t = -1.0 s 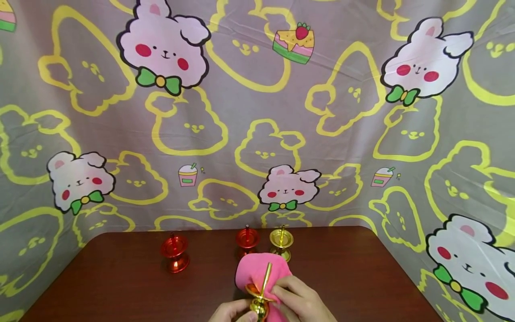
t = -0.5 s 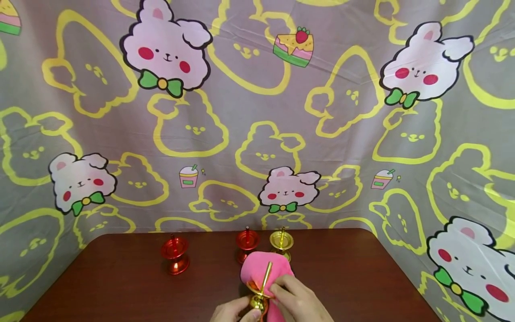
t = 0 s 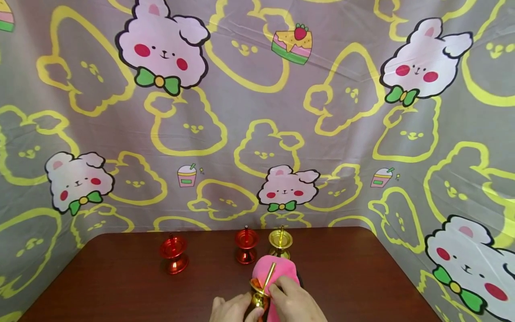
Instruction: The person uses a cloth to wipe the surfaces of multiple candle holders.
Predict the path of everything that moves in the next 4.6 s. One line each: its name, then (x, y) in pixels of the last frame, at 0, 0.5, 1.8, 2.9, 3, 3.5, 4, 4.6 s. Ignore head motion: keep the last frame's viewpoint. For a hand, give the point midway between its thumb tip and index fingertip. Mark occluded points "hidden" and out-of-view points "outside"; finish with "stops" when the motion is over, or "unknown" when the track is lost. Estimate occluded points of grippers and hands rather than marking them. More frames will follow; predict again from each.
gold candle holder: (260, 299) (258, 295) (254, 304) (254, 301) (254, 300) (249, 305) (249, 304) (253, 302)
pink cloth: (275, 276) (274, 277) (260, 283) (269, 281) (267, 281) (256, 284) (257, 282) (262, 282)
right hand: (269, 290) (267, 291) (263, 301) (263, 297) (263, 296) (261, 301) stops

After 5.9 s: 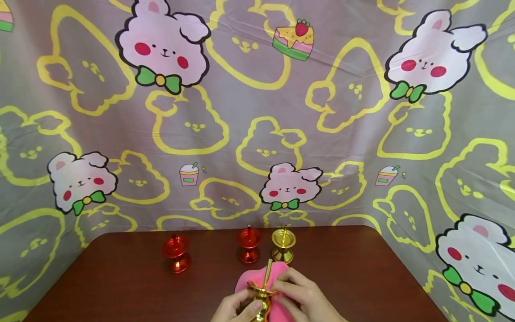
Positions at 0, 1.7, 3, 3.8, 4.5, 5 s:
gold candle holder: (262, 301) (255, 301) (254, 300) (255, 299) (254, 301) (252, 303)
pink cloth: (268, 283) (268, 280) (261, 285) (267, 279) (260, 283) (258, 284)
left hand: (261, 304) (257, 308) (254, 313) (256, 309) (254, 310) (254, 314)
right hand: (271, 298) (259, 304) (263, 300) (267, 304) (264, 300) (263, 305)

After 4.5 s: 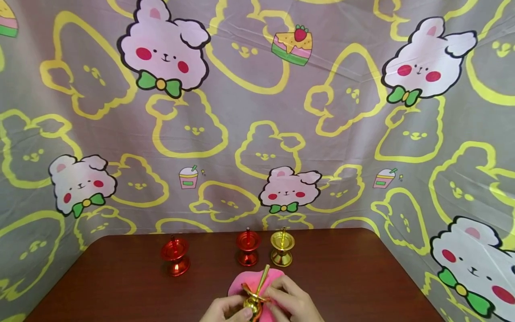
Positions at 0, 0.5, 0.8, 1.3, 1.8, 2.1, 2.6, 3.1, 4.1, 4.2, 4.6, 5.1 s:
gold candle holder: (253, 303) (251, 305) (250, 304) (251, 303) (251, 301) (251, 299) (255, 308) (255, 318) (252, 316) outside outside outside
pink cloth: (259, 284) (256, 285) (259, 286) (262, 289) outside outside outside outside outside outside outside outside
left hand: (253, 312) (253, 316) (253, 314) (255, 308) (254, 305) (253, 303) (256, 310) outside (257, 319) outside outside outside
right hand: (263, 302) (262, 307) (262, 305) (262, 306) (261, 307) (261, 306) (264, 306) (266, 316) (262, 313) (263, 320) outside outside

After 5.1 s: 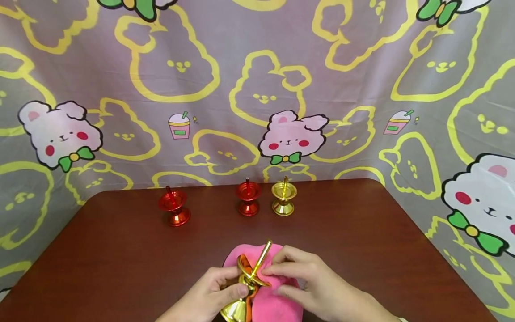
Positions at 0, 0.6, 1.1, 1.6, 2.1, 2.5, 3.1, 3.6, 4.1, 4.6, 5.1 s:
gold candle holder: (247, 284) (247, 276) (248, 276) (247, 276) (249, 278) (253, 281) (254, 276) (253, 265) (250, 270) (253, 279) (253, 278)
pink cloth: (270, 287) (265, 285) (263, 288) (260, 291) (269, 293) (273, 295) (271, 291) (261, 292) (269, 291) stops
left hand: (251, 286) (251, 281) (257, 280) (256, 281) (256, 282) (255, 284) (257, 283) (252, 272) (255, 276) (251, 290) (252, 290)
right hand: (266, 288) (260, 277) (262, 273) (255, 282) (260, 286) (266, 281) (263, 276) (257, 268) (259, 270) (267, 280) (264, 281)

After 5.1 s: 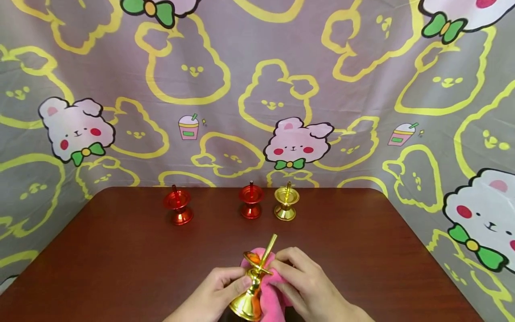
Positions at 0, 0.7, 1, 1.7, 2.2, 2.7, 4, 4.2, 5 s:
gold candle holder: (254, 277) (253, 277) (253, 275) (254, 285) (259, 284) (260, 278) (254, 260) (250, 260) (253, 263)
pink cloth: (270, 289) (267, 300) (269, 299) (273, 294) (278, 295) (277, 299) (277, 282) (270, 285) (274, 287)
left hand: (252, 289) (259, 285) (261, 280) (257, 291) (262, 294) (265, 291) (252, 259) (249, 259) (254, 264)
right hand: (265, 279) (259, 281) (262, 277) (270, 283) (270, 286) (269, 279) (278, 254) (273, 259) (267, 261)

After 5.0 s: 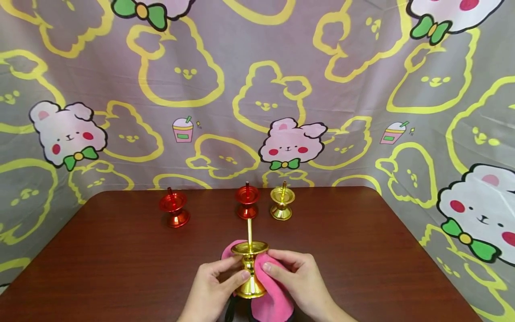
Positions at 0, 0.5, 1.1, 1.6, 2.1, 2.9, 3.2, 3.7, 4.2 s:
pink cloth: (270, 286) (270, 287) (275, 283) (269, 289) (266, 289) (278, 290) (277, 292) (272, 291) (283, 291)
right hand: (263, 261) (260, 263) (262, 260) (259, 273) (256, 267) (270, 270) (266, 272) (261, 268) (269, 266)

